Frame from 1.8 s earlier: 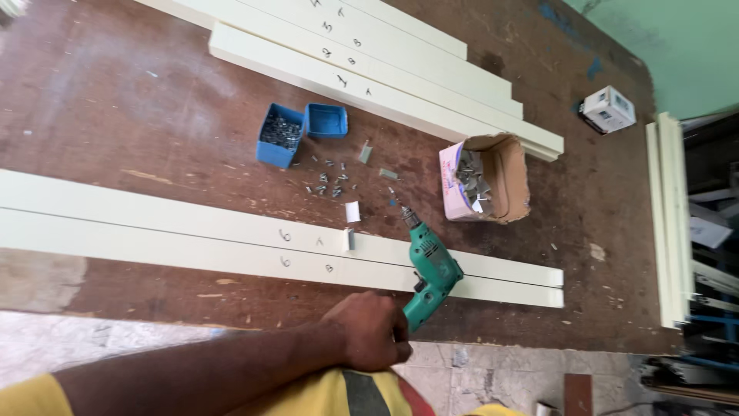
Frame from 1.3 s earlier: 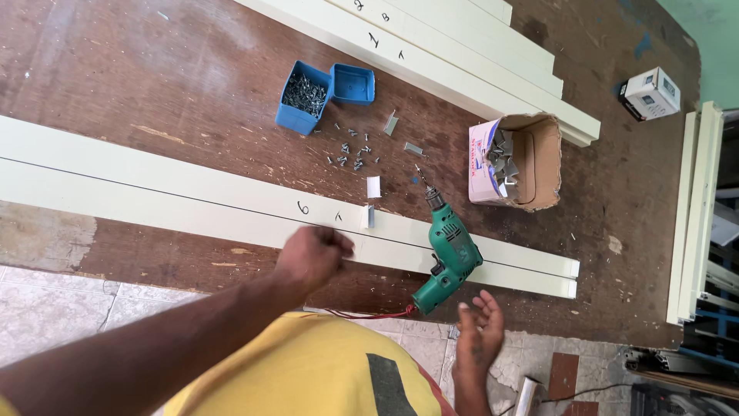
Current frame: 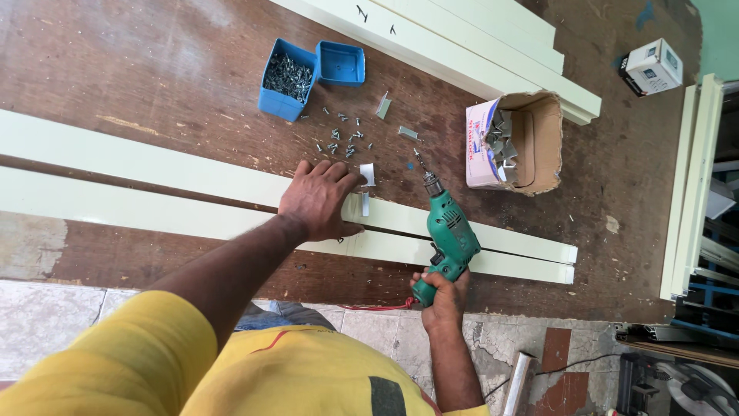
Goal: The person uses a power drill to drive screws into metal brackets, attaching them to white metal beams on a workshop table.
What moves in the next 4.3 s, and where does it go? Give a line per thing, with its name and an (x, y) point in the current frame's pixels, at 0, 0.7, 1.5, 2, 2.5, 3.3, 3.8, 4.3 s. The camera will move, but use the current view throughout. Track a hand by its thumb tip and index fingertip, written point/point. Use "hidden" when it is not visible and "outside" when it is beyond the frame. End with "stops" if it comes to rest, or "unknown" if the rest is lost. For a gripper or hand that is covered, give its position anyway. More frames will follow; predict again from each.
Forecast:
green power drill: (450, 235) (496, 289) (449, 278) (420, 260) (418, 246) (415, 235) (415, 228) (404, 222)
left hand: (353, 232)/(357, 179) (359, 226)/(359, 195) stops
right hand: (425, 277)/(444, 254) (517, 333)/(494, 275) (450, 316)/(472, 270) (419, 300)/(439, 252) (416, 286)/(435, 238) (412, 274)/(431, 224) (413, 268)/(429, 216) (408, 282)/(419, 220)

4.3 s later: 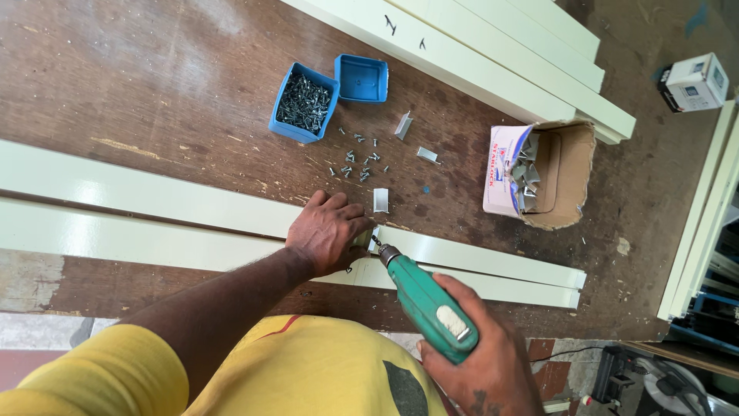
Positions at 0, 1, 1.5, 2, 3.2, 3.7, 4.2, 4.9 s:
green power drill: (430, 306) (422, 297) (421, 299) (470, 343) (447, 395) (433, 405) (433, 405) (429, 351)
small metal screw: hidden hidden hidden hidden hidden (360, 282) (362, 284) (376, 267)
left hand: (366, 255)/(367, 224) (361, 252)/(364, 224) (362, 255)/(368, 224) (369, 257)/(371, 223) (347, 256)/(355, 255) (358, 273)/(353, 260) (364, 270)/(355, 260) (362, 257)/(369, 218)
right hand: (421, 347)/(437, 274) (425, 340)/(428, 266) (432, 340)/(428, 269) (466, 386)/(480, 315) outside/(469, 375) outside/(454, 383) outside/(454, 383) (414, 393)/(444, 334)

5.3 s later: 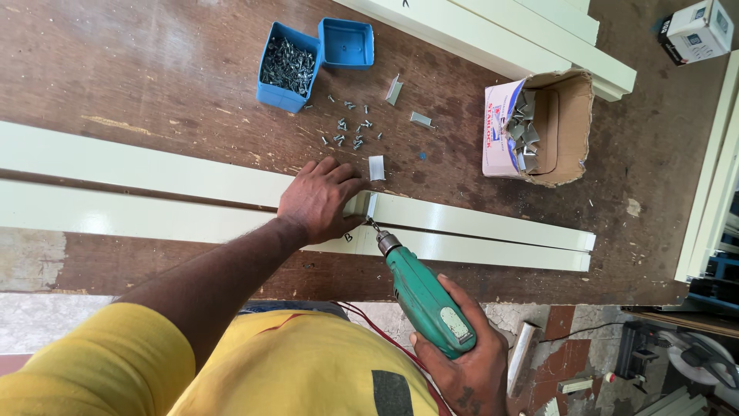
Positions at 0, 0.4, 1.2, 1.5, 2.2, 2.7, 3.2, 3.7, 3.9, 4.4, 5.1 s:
green power drill: (427, 300) (428, 298) (440, 305) (431, 300) (425, 287) (437, 268) (434, 272) (429, 260) (432, 257) (447, 349) (426, 340)
small metal angle bracket: (376, 168) (376, 168) (376, 168) (376, 168) (376, 168) (376, 168) (376, 168) (376, 168) (376, 168) (385, 180) (370, 219)
left hand: (362, 222)/(365, 185) (361, 222)/(362, 183) (361, 222)/(365, 180) (361, 222)/(363, 187) (360, 221)/(365, 185) (363, 219)/(364, 192) (352, 209)/(364, 194) (360, 219)/(365, 196) (357, 223)/(360, 192) (381, 193)/(391, 170) (373, 257)/(352, 242)
right hand: (416, 335)/(441, 278) (417, 335)/(441, 278) (428, 341)/(454, 286) (423, 338)/(446, 278) (415, 321)/(438, 256) (441, 306)/(442, 241) (438, 309)/(439, 242) (438, 296)/(436, 226) (429, 290)/(439, 226) (447, 387)/(460, 325) (421, 373)/(439, 316)

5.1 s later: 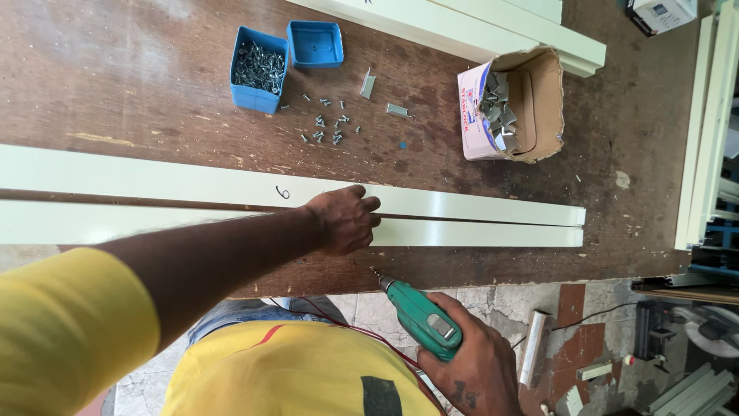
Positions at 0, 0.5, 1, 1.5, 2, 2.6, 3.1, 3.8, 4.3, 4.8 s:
green power drill: (421, 317) (426, 314) (426, 310) (425, 311) (430, 315) (441, 321) (442, 321) (439, 320) (443, 321) (461, 324)
small metal angle bracket: (354, 205) (344, 237) stops
small metal screw: hidden hidden hidden hidden hidden hidden (351, 213) (356, 215) (357, 216) (380, 209)
left hand: (363, 243)/(341, 231) (317, 136)/(322, 125) (317, 144)/(322, 143) (333, 132)/(323, 134) (344, 189)/(347, 182) (322, 211)/(334, 196) (339, 202)/(342, 210) (339, 208)/(347, 201) (345, 203)/(355, 211) (335, 257)/(343, 207)
right hand: (420, 349)/(433, 291) (423, 344)/(436, 291) (423, 340)/(436, 285) (423, 341)/(434, 287) (426, 345)/(438, 289) (438, 362)/(459, 301) (436, 362)/(464, 302) (432, 360)/(462, 302) (436, 360)/(467, 303) (452, 360)/(487, 306)

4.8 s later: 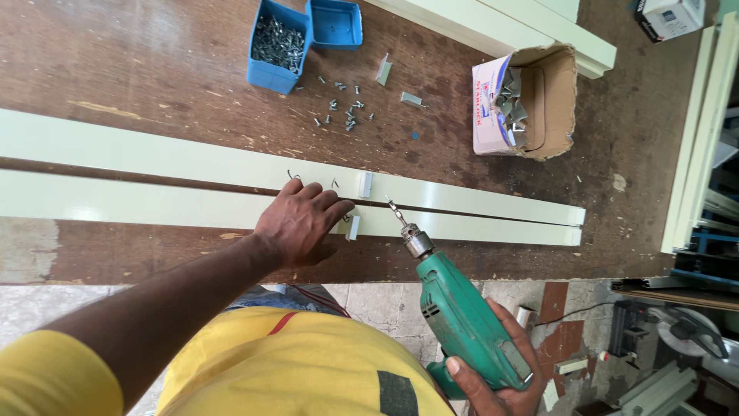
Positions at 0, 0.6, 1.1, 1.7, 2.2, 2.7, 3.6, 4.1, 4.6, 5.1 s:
green power drill: (465, 324) (462, 323) (453, 314) (438, 301) (426, 290) (422, 285) (426, 276) (421, 268) (423, 263) (467, 307)
small metal screw: (390, 203) (385, 206) (383, 213) (370, 216) (361, 216) (361, 216) hidden hidden hidden hidden
left hand: (340, 249)/(350, 198) (354, 240)/(356, 205) (352, 242)/(355, 205) (353, 242)/(355, 204) (355, 240)/(355, 205) (358, 242)/(354, 206) (351, 236)/(358, 210) (354, 234)/(358, 209) (352, 237)/(356, 209) (324, 232)/(342, 200)
right hand: (456, 359)/(491, 307) (451, 360)/(486, 308) (446, 353)/(476, 300) (429, 339)/(453, 284) (419, 326)/(441, 268) (415, 321)/(435, 255) (426, 312)/(430, 241) (430, 296)/(421, 237) (431, 296)/(432, 233) (466, 347)/(486, 286)

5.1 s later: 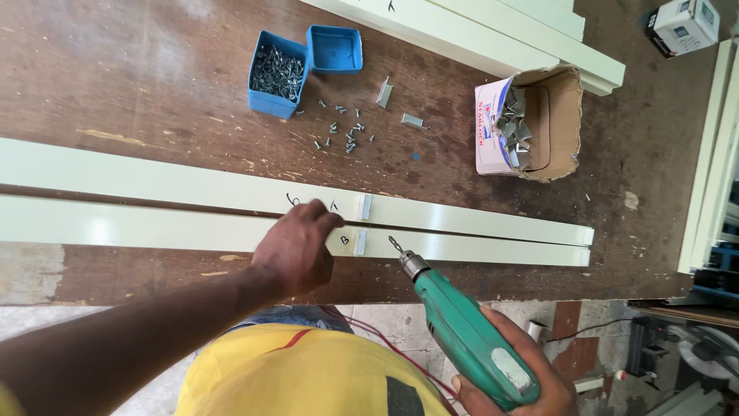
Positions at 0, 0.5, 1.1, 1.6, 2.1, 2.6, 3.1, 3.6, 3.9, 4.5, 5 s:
green power drill: (468, 335) (460, 348) (452, 361) (458, 359) (458, 338) (435, 328) (423, 317) (420, 313) (419, 305) (445, 329) (432, 327)
white metal beam marked 6 T: (271, 195) (271, 195) (271, 195) (271, 195) (271, 195) (271, 195) (271, 195) (271, 195) (271, 195) (271, 195) (391, 200)
white metal beam marked 6 B: (248, 235) (248, 235) (248, 235) (248, 235) (248, 235) (248, 235) (248, 235) (248, 235) (248, 235) (248, 235) (389, 228)
small metal angle bracket: (360, 243) (360, 243) (360, 243) (360, 243) (360, 243) (360, 243) (360, 243) (360, 243) (360, 243) (360, 243) (455, 237)
small metal angle bracket: (365, 207) (365, 207) (365, 207) (365, 207) (365, 207) (365, 207) (365, 207) (365, 207) (365, 207) (365, 207) (459, 211)
small metal screw: hidden (332, 210) (357, 241) (363, 247) (386, 252) (368, 253) (366, 247) hidden hidden hidden hidden
left hand: (325, 254)/(343, 221) (334, 214)/(343, 207) (349, 224)/(362, 233) (358, 229)/(361, 242) (362, 270)/(367, 222) (360, 259)/(359, 223) (358, 256)/(359, 227) (360, 251)/(363, 224) (357, 254)/(360, 225) (239, 247)/(261, 153) (331, 244)/(351, 176)
right hand: (466, 377)/(488, 313) (454, 387)/(488, 324) (446, 403)/(476, 336) (458, 403)/(483, 336) (452, 379)/(472, 316) (433, 368)/(447, 303) (423, 362)/(429, 287) (431, 359)/(419, 283) (424, 345)/(423, 270) (449, 364)/(458, 301) (426, 367)/(444, 302)

